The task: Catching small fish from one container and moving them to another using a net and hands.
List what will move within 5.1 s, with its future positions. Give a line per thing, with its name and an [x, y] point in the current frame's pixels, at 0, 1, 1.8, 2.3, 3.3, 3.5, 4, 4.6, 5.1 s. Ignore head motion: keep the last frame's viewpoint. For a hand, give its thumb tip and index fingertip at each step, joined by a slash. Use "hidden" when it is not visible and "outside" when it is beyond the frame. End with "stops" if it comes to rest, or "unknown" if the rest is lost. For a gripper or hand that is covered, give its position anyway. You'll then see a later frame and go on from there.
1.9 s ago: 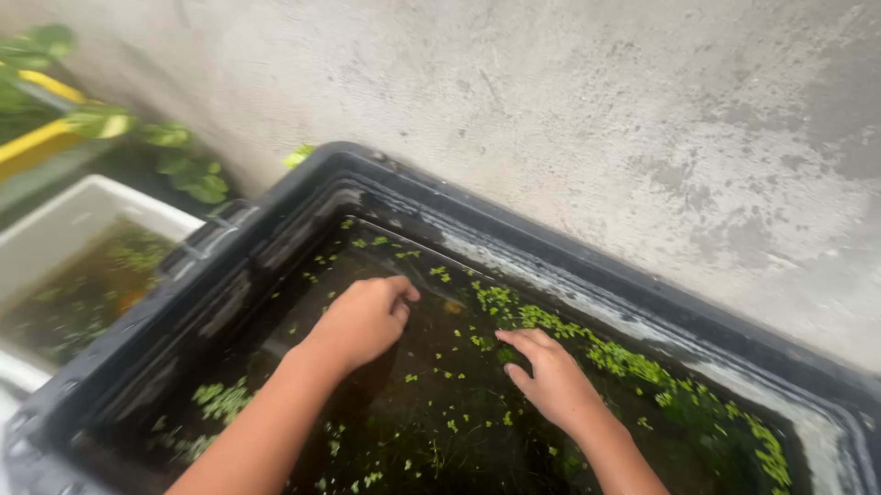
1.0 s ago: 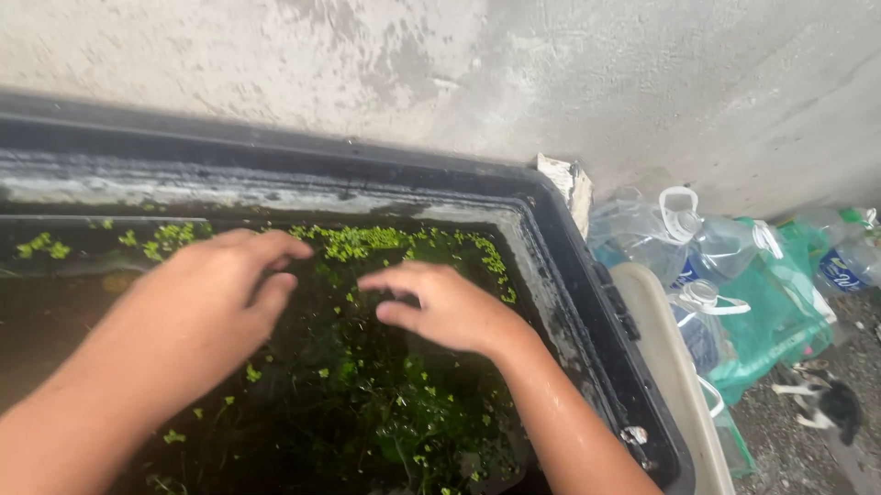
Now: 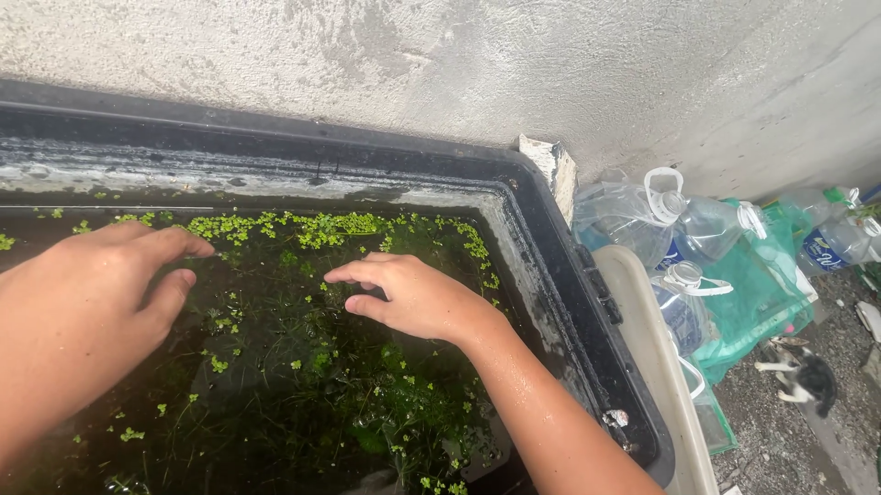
left hand: [186, 275]/[203, 249] [187, 280]/[200, 262] [160, 276]/[170, 256] [122, 283]/[142, 272] [295, 212]/[286, 186] [290, 236]/[277, 214] [186, 253]/[194, 240] outside outside
right hand: [343, 308]/[327, 278] [345, 306]/[328, 279] [339, 317]/[318, 292] [344, 310]/[335, 285] [308, 256]/[307, 244] [233, 188]/[241, 187] [284, 387]/[269, 361] [223, 401]/[194, 378] [124, 432]/[80, 397]

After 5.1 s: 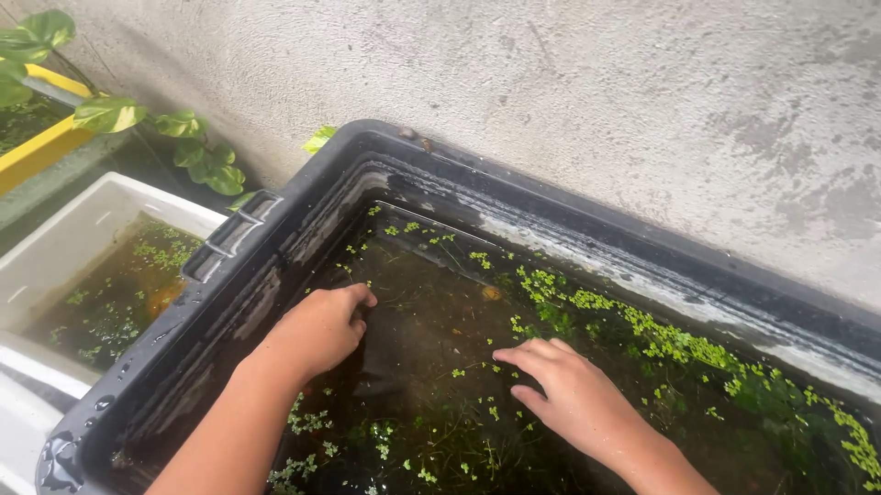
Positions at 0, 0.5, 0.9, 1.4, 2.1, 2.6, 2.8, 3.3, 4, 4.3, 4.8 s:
left hand: [358, 322]/[368, 303] [346, 355]/[363, 323] [343, 360]/[365, 326] [368, 343]/[367, 327] [615, 352]/[620, 339] [407, 326]/[413, 320] [389, 357]/[393, 323] [377, 357]/[387, 328] [376, 367]/[390, 332] stops
right hand: [512, 392]/[495, 353] [535, 403]/[521, 366] [546, 406]/[533, 372] [559, 401]/[547, 367] [786, 467]/[750, 444] [534, 355]/[516, 351] [485, 333]/[470, 327] [474, 341]/[453, 315] [495, 349]/[481, 311] [496, 350]/[486, 303] [499, 353]/[493, 305]

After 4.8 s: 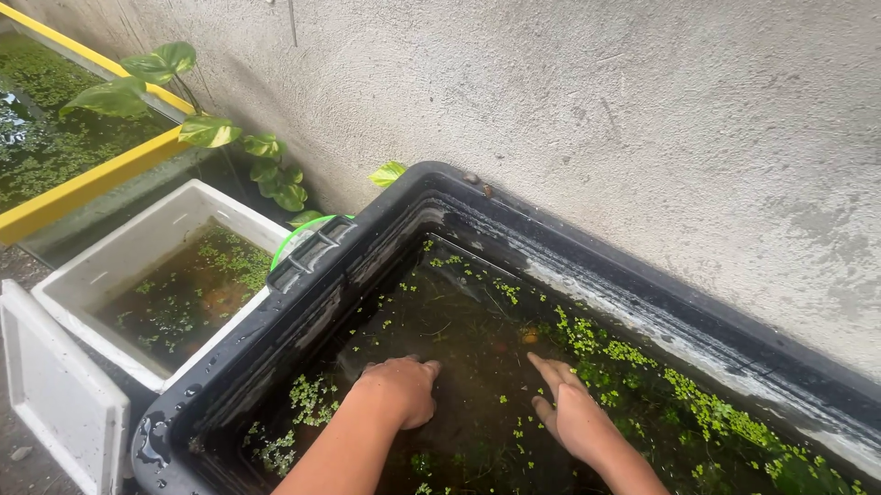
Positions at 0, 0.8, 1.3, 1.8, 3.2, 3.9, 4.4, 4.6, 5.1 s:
left hand: [416, 402]/[433, 366] [437, 394]/[446, 366] [436, 367]/[460, 360] [488, 361]/[480, 358] outside outside outside outside outside
right hand: [536, 401]/[533, 351] [536, 401]/[531, 358] [555, 401]/[531, 378] [657, 447]/[632, 427] outside outside outside outside outside

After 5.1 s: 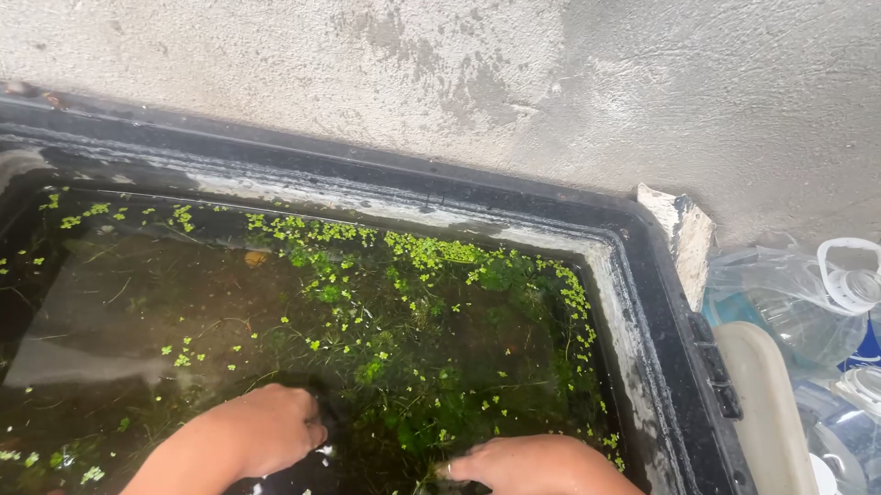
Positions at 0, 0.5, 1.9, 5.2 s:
left hand: [320, 435]/[308, 431] [318, 414]/[309, 420] [362, 413]/[375, 365] [347, 406]/[348, 399]
right hand: [481, 494]/[457, 478] outside/[462, 482] [476, 414]/[454, 382] [450, 300]/[444, 285]

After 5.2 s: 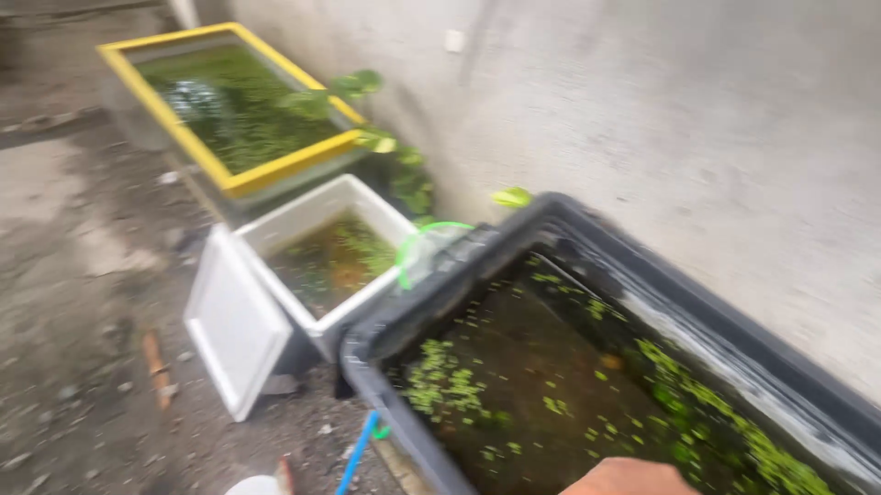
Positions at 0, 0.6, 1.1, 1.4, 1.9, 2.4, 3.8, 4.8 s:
small orange-rimmed fish net with thin black handle: [285, 476] [285, 476] [285, 476] [285, 476] outside outside [669, 327] [625, 376]
left hand: outside [325, 427]/[326, 442] [297, 483]/[287, 478] [311, 475]/[305, 471] outside outside [556, 335]/[560, 333] [485, 345]/[493, 338]
right hand: [741, 487]/[734, 465] [635, 450]/[622, 436] [703, 484]/[691, 472] [643, 431]/[632, 424] [465, 428]/[458, 417] outside/[279, 483] outside [823, 424]/[809, 427]

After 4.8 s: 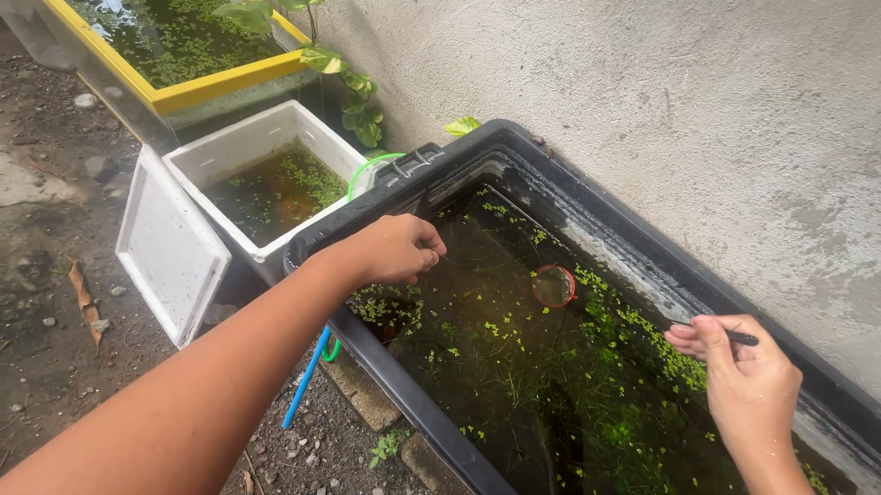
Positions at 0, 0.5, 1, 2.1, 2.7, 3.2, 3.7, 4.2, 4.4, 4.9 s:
small orange-rimmed fish net with thin black handle: [553, 286] [540, 284] [527, 276] [408, 161] [214, 131] [231, 151] stops
left hand: [429, 258]/[437, 254] [429, 257]/[436, 254] [431, 260]/[439, 255] [380, 92]/[381, 115] [169, 114]/[178, 111] [186, 153]/[198, 135] [195, 145]/[205, 135] stops
right hand: [704, 319]/[694, 323] [715, 322]/[698, 329] [719, 320]/[699, 329] [687, 153]/[654, 180] [357, 71]/[358, 91] [307, 84]/[311, 100] [286, 91]/[292, 105] stops

